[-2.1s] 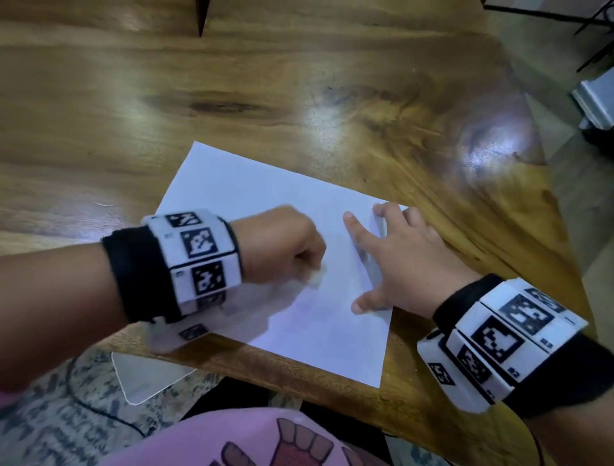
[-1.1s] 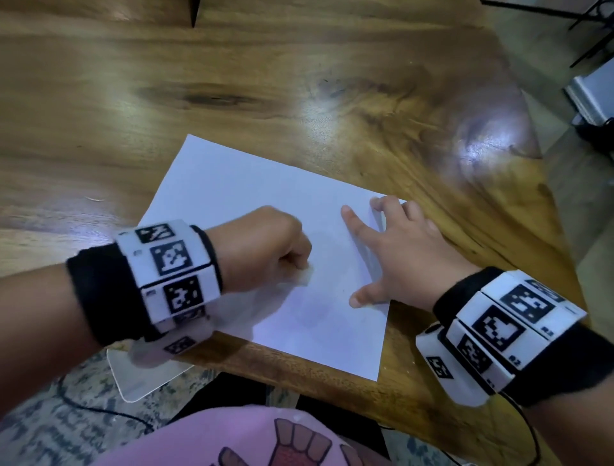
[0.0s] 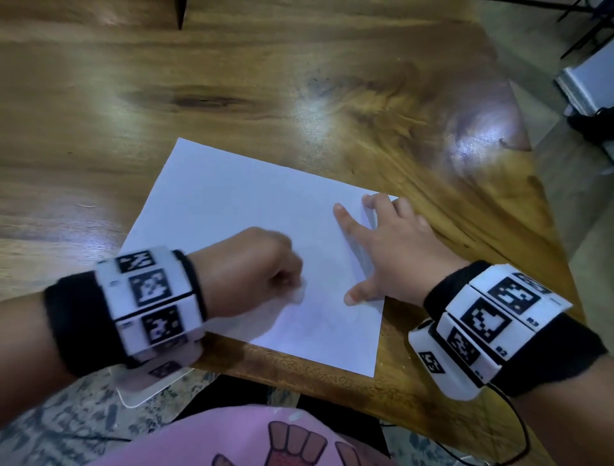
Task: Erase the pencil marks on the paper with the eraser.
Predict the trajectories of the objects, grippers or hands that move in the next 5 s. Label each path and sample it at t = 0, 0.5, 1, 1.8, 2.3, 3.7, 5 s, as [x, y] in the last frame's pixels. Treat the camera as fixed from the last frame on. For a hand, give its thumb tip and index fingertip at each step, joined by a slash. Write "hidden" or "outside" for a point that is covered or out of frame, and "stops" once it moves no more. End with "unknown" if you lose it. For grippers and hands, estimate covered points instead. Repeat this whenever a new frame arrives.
small white eraser: [296, 292] [321, 286] [335, 284] [329, 297] [342, 278] [357, 303] [356, 300]
left hand: [300, 292]/[292, 293] [326, 281]/[317, 286] [337, 269]/[332, 275] [332, 285]/[325, 293] [339, 269]/[334, 274] [357, 283]/[355, 289] [360, 291]/[359, 295]
right hand: [337, 299]/[335, 201] [338, 298]/[335, 201] [337, 300]/[334, 201] [338, 298]/[334, 200] [338, 298]/[334, 200] [367, 297]/[356, 200] [371, 302]/[357, 201]

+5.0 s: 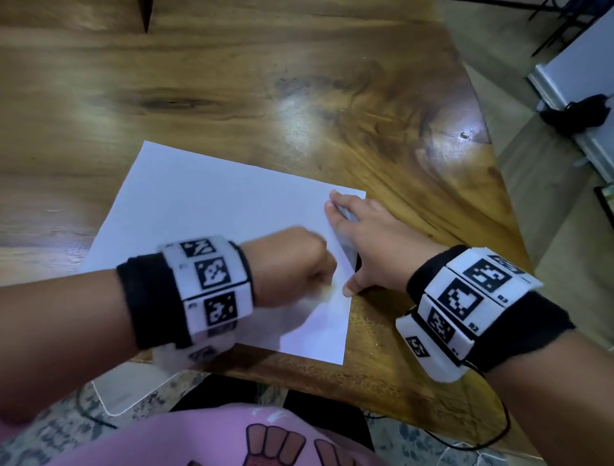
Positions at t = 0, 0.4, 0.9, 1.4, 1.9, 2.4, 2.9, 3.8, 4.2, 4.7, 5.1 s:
small white eraser: [324, 291] [304, 295] [320, 297] [293, 322] [265, 325] [286, 288] [322, 293] [319, 264] [286, 318] [307, 320] [272, 319]
left hand: [327, 283]/[327, 287] [310, 292]/[311, 293] [324, 286]/[322, 289] [293, 309]/[292, 313] [268, 310]/[267, 318] [291, 277]/[292, 279] [328, 279]/[326, 281] [322, 254]/[324, 252] [291, 302]/[290, 308] [316, 300]/[315, 305] [275, 306]/[284, 310]

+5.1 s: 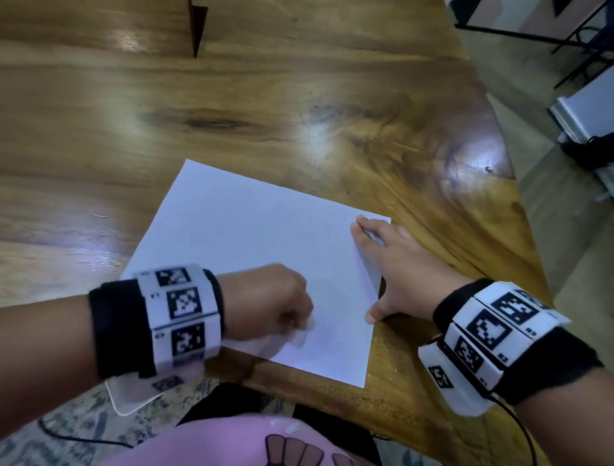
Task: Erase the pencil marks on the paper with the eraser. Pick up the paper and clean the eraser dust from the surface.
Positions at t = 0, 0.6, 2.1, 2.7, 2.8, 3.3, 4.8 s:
small white eraser: [298, 336] [289, 314] hidden [290, 159] [289, 158] stops
white sheet of paper: [258, 268] [258, 268] [258, 268] [258, 268] [258, 268] [258, 268] [191, 334]
left hand: [300, 323]/[307, 327] [292, 304]/[287, 307] [283, 293]/[288, 302] [291, 154]/[295, 150] [290, 153]/[291, 151] [196, 187]/[210, 167] [71, 375]/[64, 336]
right hand: [360, 321]/[351, 217] [342, 319]/[349, 216] [341, 319]/[348, 215] [339, 318]/[345, 213] [338, 318]/[343, 214] [349, 269]/[376, 208] [301, 268]/[291, 217]

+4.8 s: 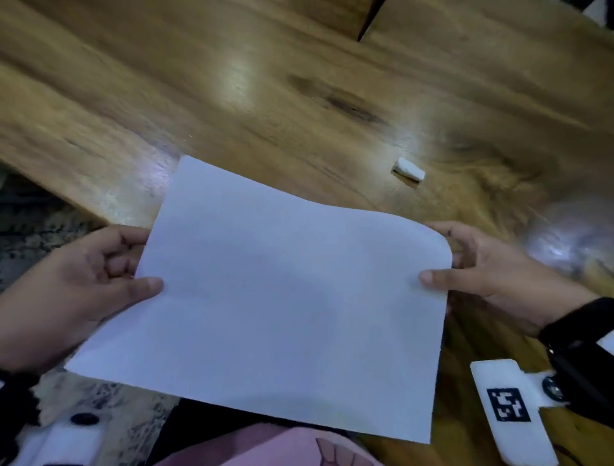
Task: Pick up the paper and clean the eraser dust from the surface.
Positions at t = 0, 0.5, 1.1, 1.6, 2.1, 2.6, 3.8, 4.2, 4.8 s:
white sheet of paper: [278, 301] [29, 343] [11, 382] [129, 346] [152, 327] [153, 324] [142, 326] [134, 320] [134, 321]
left hand: [165, 284]/[175, 248] outside outside [58, 398]/[76, 369] [102, 369]/[121, 341] [117, 353]/[130, 336] [92, 346]/[101, 333] [83, 341]/[94, 327] [96, 339]/[109, 324]
right hand: [426, 294]/[405, 233] [173, 283]/[111, 247] [127, 302]/[104, 301] [191, 292]/[175, 295] [199, 295]/[197, 281] [174, 314]/[186, 302] [184, 298]/[196, 287] [188, 305]/[201, 294] [135, 310]/[136, 285]

